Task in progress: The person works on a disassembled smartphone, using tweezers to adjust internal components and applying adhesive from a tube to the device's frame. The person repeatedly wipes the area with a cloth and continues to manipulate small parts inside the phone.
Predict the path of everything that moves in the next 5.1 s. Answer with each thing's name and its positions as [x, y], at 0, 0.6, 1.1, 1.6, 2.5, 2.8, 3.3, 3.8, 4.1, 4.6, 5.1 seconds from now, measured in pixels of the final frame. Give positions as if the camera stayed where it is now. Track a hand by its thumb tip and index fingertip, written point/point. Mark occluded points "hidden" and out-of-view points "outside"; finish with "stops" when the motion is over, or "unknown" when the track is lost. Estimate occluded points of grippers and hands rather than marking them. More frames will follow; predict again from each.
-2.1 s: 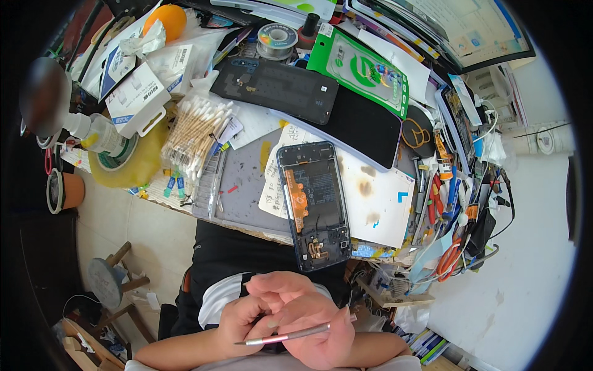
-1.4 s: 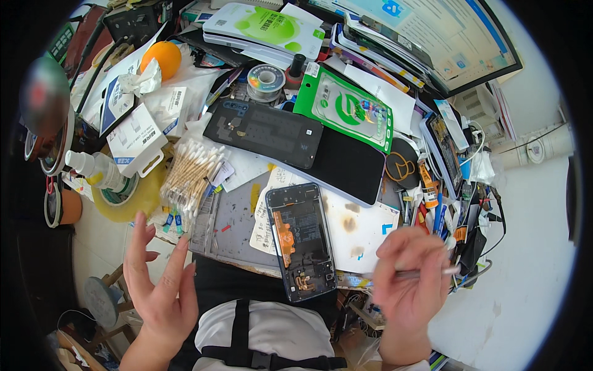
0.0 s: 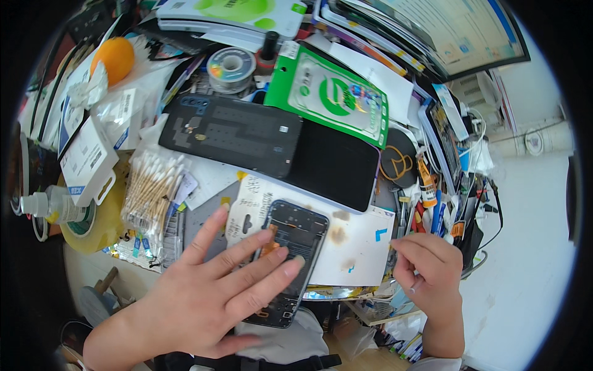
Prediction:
silver and pink precision knife: [414, 275] [403, 298] [353, 307] [353, 300] [350, 293] [348, 291] [351, 285] [336, 278] [342, 288] [348, 276] [345, 279]
opened blue smartphone with orange flex cable: [285, 264] [295, 254] [280, 254] [274, 253] [276, 252] [278, 252] [275, 252] stops
left hand: [264, 340]/[290, 263] [268, 296]/[307, 261] [329, 312]/[314, 263] [326, 299]/[315, 260] [327, 300]/[316, 261] [328, 299]/[317, 261] [327, 300]/[315, 260] [321, 298]/[313, 259] [315, 296]/[318, 260] [312, 298]/[316, 264] [310, 300]/[315, 265]
right hand: [404, 257]/[398, 243] [418, 319]/[396, 301] [345, 316]/[354, 300] [346, 306]/[352, 289] [348, 309]/[353, 291] [347, 307]/[351, 289] [346, 297]/[351, 281] [334, 297]/[341, 280] [338, 296]/[341, 277] [341, 285]/[346, 267] [340, 293]/[343, 273]

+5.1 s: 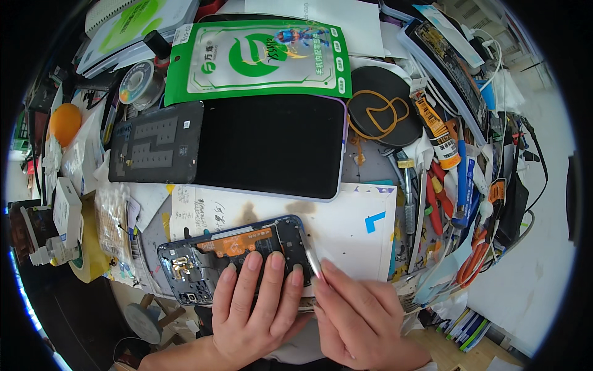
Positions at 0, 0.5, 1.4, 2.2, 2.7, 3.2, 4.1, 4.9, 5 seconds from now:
silver and pink precision knife: [326, 289] [328, 292] [328, 286] [332, 288] [329, 284] [367, 290] [335, 300] [342, 296] [340, 293]
left hand: [302, 306]/[291, 271] [305, 308]/[290, 272] [306, 314]/[290, 275] [302, 316]/[288, 277] [281, 308]/[288, 278] [265, 308]/[280, 286] [289, 299]/[298, 270] [279, 302]/[293, 275] [279, 303]/[293, 276]
right hand: [323, 305]/[318, 283] [326, 303]/[324, 284] [328, 304]/[326, 281] [327, 300]/[324, 280] [324, 295]/[322, 274] [360, 303]/[362, 280] [333, 311]/[326, 295] [341, 310]/[336, 291] [341, 307]/[334, 290]

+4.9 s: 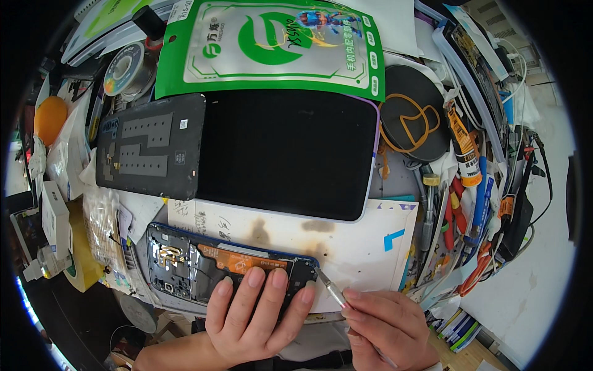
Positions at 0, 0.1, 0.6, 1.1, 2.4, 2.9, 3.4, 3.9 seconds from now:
left hand: [284, 311]/[300, 287] [284, 312]/[301, 288] [285, 313]/[303, 288] [285, 308]/[302, 289] [289, 306]/[303, 293] [288, 310]/[303, 293] [285, 311]/[303, 292] [279, 320]/[298, 306]
right hand: [351, 327]/[349, 312] [351, 324]/[347, 310] [353, 325]/[346, 309] [354, 334]/[350, 315] [353, 329]/[350, 311] [357, 324]/[352, 308] [356, 318]/[353, 301] [357, 322]/[353, 307]

